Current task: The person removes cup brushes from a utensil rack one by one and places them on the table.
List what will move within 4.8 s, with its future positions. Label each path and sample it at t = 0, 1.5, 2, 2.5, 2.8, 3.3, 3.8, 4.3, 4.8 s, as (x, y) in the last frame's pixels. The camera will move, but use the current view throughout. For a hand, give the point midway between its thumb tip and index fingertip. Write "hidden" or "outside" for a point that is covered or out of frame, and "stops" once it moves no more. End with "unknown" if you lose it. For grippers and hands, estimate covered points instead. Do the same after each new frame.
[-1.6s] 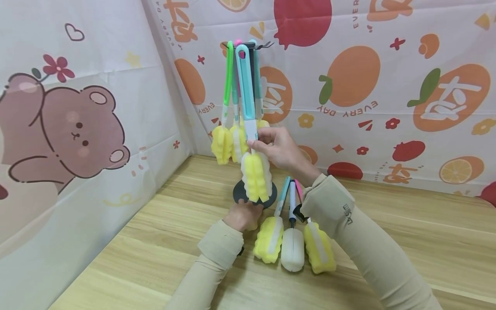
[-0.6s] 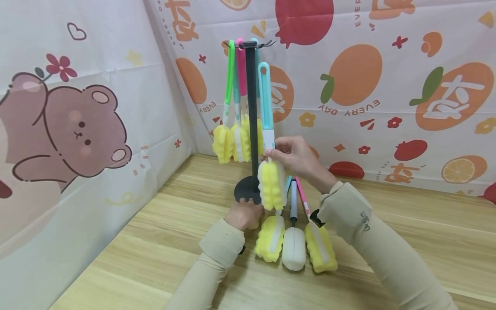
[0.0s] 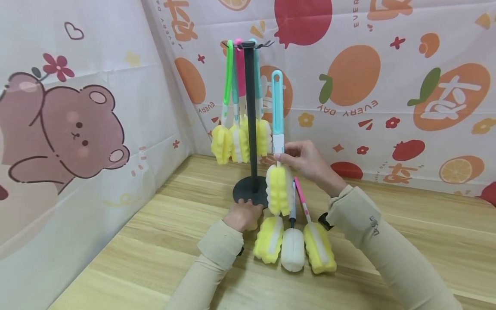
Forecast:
teal-handled yellow sponge cup brush: (278, 150) (299, 160) (302, 166) (309, 174) (311, 177) (316, 181) (320, 185) (322, 190) (325, 196)
right hand: (266, 160) (283, 162) (287, 167) (293, 174) (296, 177) (300, 181) (304, 186) (307, 189) (309, 197)

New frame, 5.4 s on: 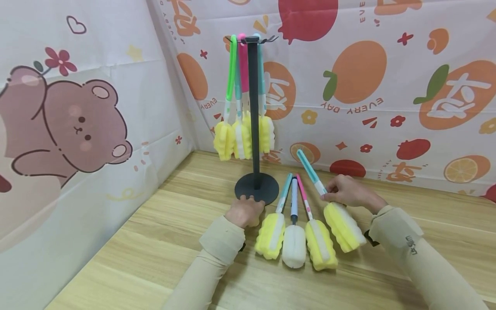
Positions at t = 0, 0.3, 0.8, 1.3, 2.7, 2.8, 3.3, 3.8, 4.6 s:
teal-handled yellow sponge cup brush: (328, 201) (327, 205) (325, 212) (325, 214) (327, 218) stops
left hand: (246, 216) (246, 215) (246, 216) (246, 216) (246, 216) (246, 216) (247, 216) (246, 216) (242, 173)
right hand: (311, 201) (310, 205) (310, 211) (310, 212) (313, 214) (313, 215) (318, 213) (329, 198) (349, 187)

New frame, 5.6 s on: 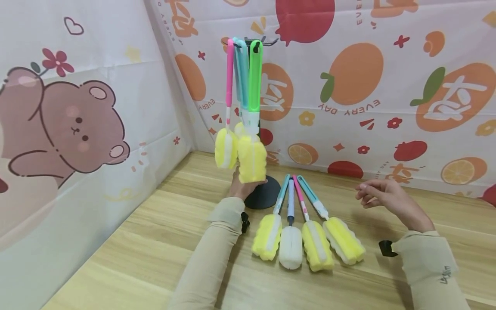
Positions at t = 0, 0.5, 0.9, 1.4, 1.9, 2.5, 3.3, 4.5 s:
green-handled yellow sponge cup brush: (254, 114) (258, 113) (264, 111) (274, 107) stops
left hand: (249, 176) (239, 174) unknown
right hand: (347, 190) (345, 189) (346, 189) (347, 190) (347, 190) (342, 188) (324, 162) (305, 133)

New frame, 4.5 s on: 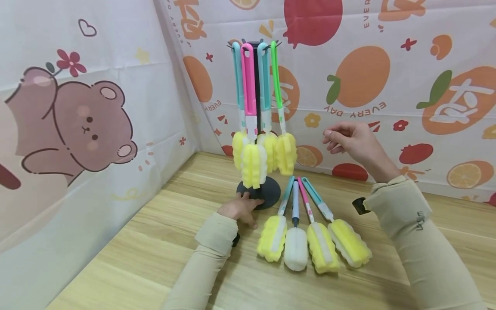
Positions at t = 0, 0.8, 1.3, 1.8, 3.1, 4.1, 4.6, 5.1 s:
green-handled yellow sponge cup brush: (281, 108) (281, 108) (281, 108) (281, 108) (288, 107) (300, 117) (304, 128) (311, 140)
right hand: (312, 134) (298, 127) (285, 128) (275, 126) (274, 126) (286, 134) (292, 144) (298, 154)

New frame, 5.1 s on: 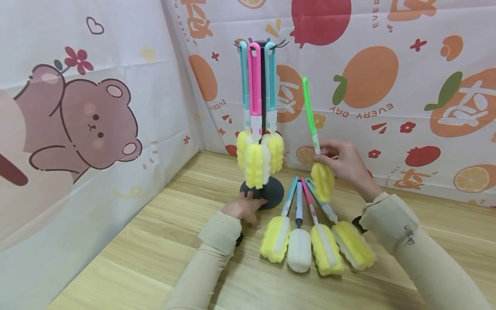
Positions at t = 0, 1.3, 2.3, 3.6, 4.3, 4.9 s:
green-handled yellow sponge cup brush: (316, 140) (330, 157) (334, 169) (343, 189) (347, 199) (348, 209)
right hand: (303, 154) (319, 166) (323, 176) (329, 193) (333, 204) (336, 213)

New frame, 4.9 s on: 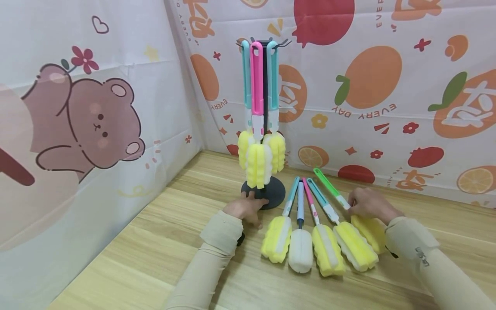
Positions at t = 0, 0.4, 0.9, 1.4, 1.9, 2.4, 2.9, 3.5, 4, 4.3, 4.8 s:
green-handled yellow sponge cup brush: (350, 209) (349, 216) stops
right hand: (338, 213) (337, 217) (338, 221) (339, 214) (331, 192) (326, 178) (323, 166) (319, 156) (316, 151) (315, 149) (312, 145)

